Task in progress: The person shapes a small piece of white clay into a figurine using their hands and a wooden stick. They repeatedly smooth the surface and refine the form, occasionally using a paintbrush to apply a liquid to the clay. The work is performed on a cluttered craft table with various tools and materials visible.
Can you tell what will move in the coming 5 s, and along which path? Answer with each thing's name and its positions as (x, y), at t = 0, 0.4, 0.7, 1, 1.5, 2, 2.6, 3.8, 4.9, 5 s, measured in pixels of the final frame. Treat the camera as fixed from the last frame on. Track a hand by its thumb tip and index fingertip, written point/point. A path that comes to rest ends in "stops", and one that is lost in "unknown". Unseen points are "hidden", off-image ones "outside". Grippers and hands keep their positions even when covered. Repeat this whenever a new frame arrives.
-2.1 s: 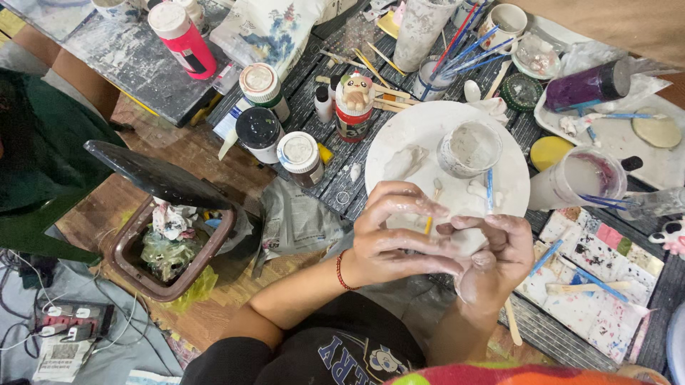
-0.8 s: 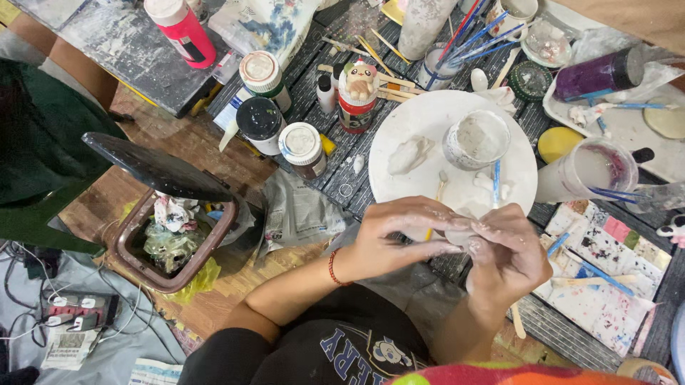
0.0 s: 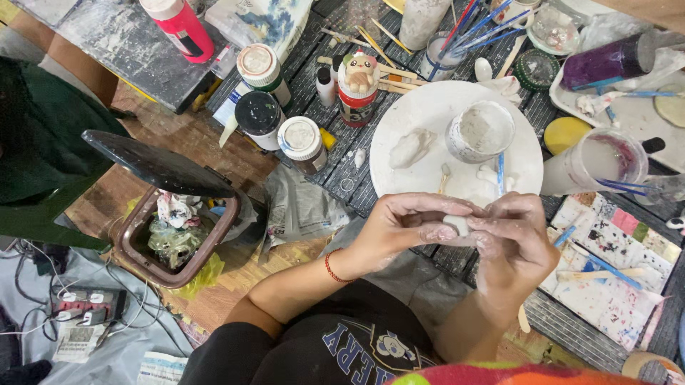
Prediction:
small white clay piece (figurine body): (456, 225) (459, 223) (456, 224) (454, 224) (450, 229) (449, 229) (444, 227) (450, 180) (458, 196) (459, 199)
left hand: (445, 231)/(465, 207) (447, 232)/(469, 201) (446, 231)/(469, 186) (442, 229)/(468, 187) (441, 223)/(466, 193) (443, 214)/(473, 202) (441, 209)/(468, 216) (432, 183)/(451, 158) (446, 205)/(466, 163) (446, 208)/(463, 166)
right hand: (476, 235)/(478, 225) (472, 232)/(483, 223) (478, 224)/(483, 220) (465, 233)/(481, 227) (461, 237)/(471, 219) (482, 228)/(488, 220) (458, 224)/(474, 225) (497, 138)/(502, 136) (494, 143)/(505, 147) (505, 164)/(515, 169)

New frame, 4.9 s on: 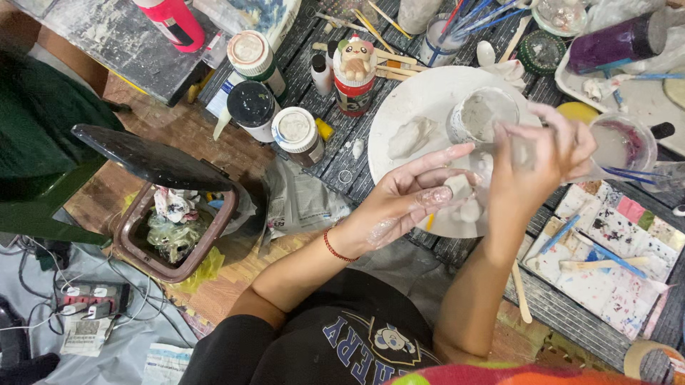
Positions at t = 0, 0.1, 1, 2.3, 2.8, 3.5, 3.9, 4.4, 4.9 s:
small white clay piece (figurine body): (457, 188) (457, 191) (454, 208) (468, 237) (459, 237) stops
left hand: (444, 198)/(465, 153) (444, 201)/(462, 156) (453, 216)/(472, 162) (452, 259)/(480, 224) (453, 249)/(468, 234) (445, 236)/(460, 221) (445, 236)/(461, 221) (446, 231)/(462, 209) (448, 245)/(464, 221)
right hand: (496, 130)/(507, 134) (507, 152)/(518, 158) (447, 215)/(470, 201) (447, 244)/(477, 221) (444, 239)/(472, 224) (464, 242)/(473, 247) (460, 238)/(476, 243) (448, 239)/(478, 220) (448, 232)/(468, 223)

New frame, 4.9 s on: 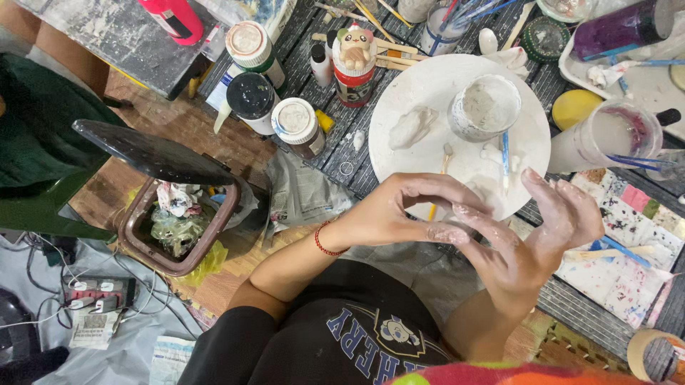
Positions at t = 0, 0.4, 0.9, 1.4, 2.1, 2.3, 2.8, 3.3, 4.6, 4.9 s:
small white clay piece (figurine body): (458, 226) (460, 244) (456, 255) (455, 248) (479, 246) (488, 246) (504, 264) (513, 249) (512, 236) (520, 240)
clay figurine head with round ears: (476, 192) (476, 192) (476, 192) (476, 192) (476, 192) (476, 192) (476, 192) (486, 205) (505, 215) (505, 211)
left hand: (449, 239)/(466, 214) (448, 241)/(486, 226) (446, 249)/(476, 253) (448, 248)/(466, 246) (473, 261)/(481, 238) (485, 263)/(492, 239) (497, 295)/(520, 244) (476, 224)/(494, 195) (496, 237)/(521, 209) (500, 236)/(525, 206)
right hand: (450, 226)/(471, 215) (436, 253)/(474, 225) (471, 261)/(484, 262) (437, 211)/(458, 194) (468, 257)/(497, 237) (469, 262)/(517, 239) (515, 275)/(501, 255) (527, 246)/(523, 236) (524, 240)/(526, 236) (534, 244)/(536, 238)

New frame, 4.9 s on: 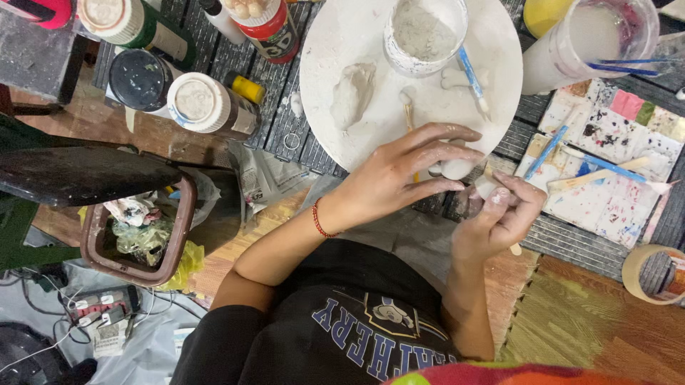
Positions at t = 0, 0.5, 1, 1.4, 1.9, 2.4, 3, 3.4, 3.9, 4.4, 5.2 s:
small white clay piece (figurine body): (487, 188) (477, 185) (469, 179) (464, 183) (462, 182) (463, 181) (461, 181) (460, 183) (463, 183) (469, 189) (480, 160)
clay figurine head with round ears: (455, 168) (458, 172) (468, 153) (468, 157) (466, 159) (467, 156) (465, 159) (466, 159) (466, 160) (451, 168) (421, 160)
left hand: (456, 195)/(478, 157) (453, 197)/(481, 160) (454, 181)/(483, 121) (453, 171)/(457, 89) (454, 172)/(457, 103) (457, 183)/(460, 100) (453, 184)/(464, 115) (446, 178)/(460, 109) (445, 181)/(461, 144) (431, 189)/(444, 109) (414, 178)/(415, 92)
right hand: (502, 191)/(506, 182) (490, 189)/(492, 177) (454, 186)/(487, 177) (451, 190)/(482, 182) (449, 188)/(479, 180) (451, 185)/(477, 175) (458, 193)/(480, 178) (463, 184)/(474, 174) (464, 187)/(477, 175) (472, 193)/(496, 183) (473, 167)/(505, 150)

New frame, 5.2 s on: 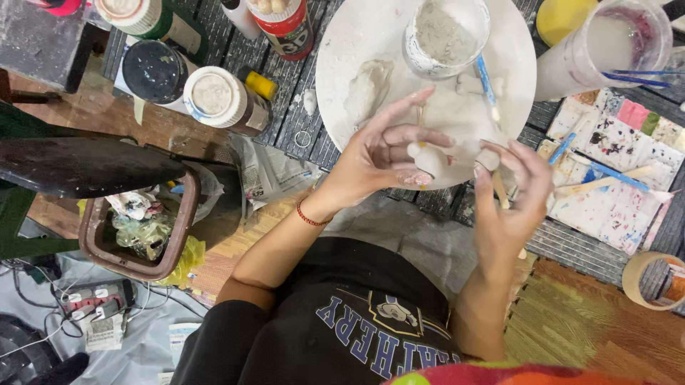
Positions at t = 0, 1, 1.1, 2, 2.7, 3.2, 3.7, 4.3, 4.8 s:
small white clay piece (figurine body): (487, 160) hidden hidden (479, 135) stops
clay figurine head with round ears: (429, 159) (385, 147) (389, 151) (480, 201) (483, 201) (483, 201) (484, 206) (482, 213) (480, 211)
long blue double-ended brush tool with white tips: (615, 175) (615, 175) (615, 175) (615, 175) outside (681, 273) (632, 274) (591, 287) (577, 281)
left hand: (422, 177)/(425, 92) (391, 168)/(362, 92) (392, 169)/(368, 97) (473, 221)/(492, 153) (475, 219)/(490, 134) (476, 220)/(495, 145) (479, 226)/(499, 139) (469, 229)/(497, 171) (467, 229)/(499, 172)
right hand: (479, 168)/(512, 151) (409, 170)/(434, 169) (417, 173)/(436, 176) (604, 220)/(624, 201) outside (662, 274)/(671, 267) (615, 271)/(625, 269) (559, 267)/(581, 271) (549, 260)/(566, 267)

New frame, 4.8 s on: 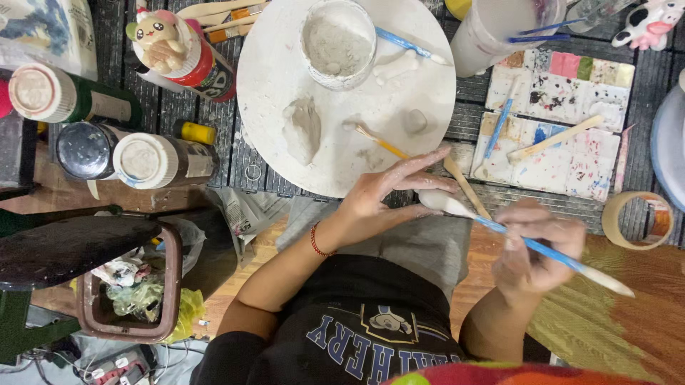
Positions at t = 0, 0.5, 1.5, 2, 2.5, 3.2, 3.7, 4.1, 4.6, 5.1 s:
clay figurine head with round ears: (433, 198) (435, 198) (434, 173) (429, 170) (435, 178) (436, 185) (435, 178) stops
long blue double-ended brush tool with white tips: (535, 246) (525, 244) (608, 57) (620, 78) (543, 221) (528, 219) (482, 248) (462, 253) stops
left hand: (428, 218)/(440, 157) (429, 214)/(443, 162) (440, 192)/(432, 139) (436, 190)/(430, 137) (435, 195)/(436, 148) (437, 201)/(440, 164) (435, 195)/(438, 155) (435, 191)/(435, 156) (434, 191)/(440, 158) (436, 191)/(441, 160)
right hand: (514, 228)/(531, 231) (505, 224)/(525, 229) (578, 71)/(599, 66) (602, 86)/(623, 78) (520, 206)/(541, 208) (508, 208)/(529, 210) (464, 231)/(473, 228) (448, 240)/(456, 239) (445, 246)/(454, 239) (448, 240)/(458, 232)

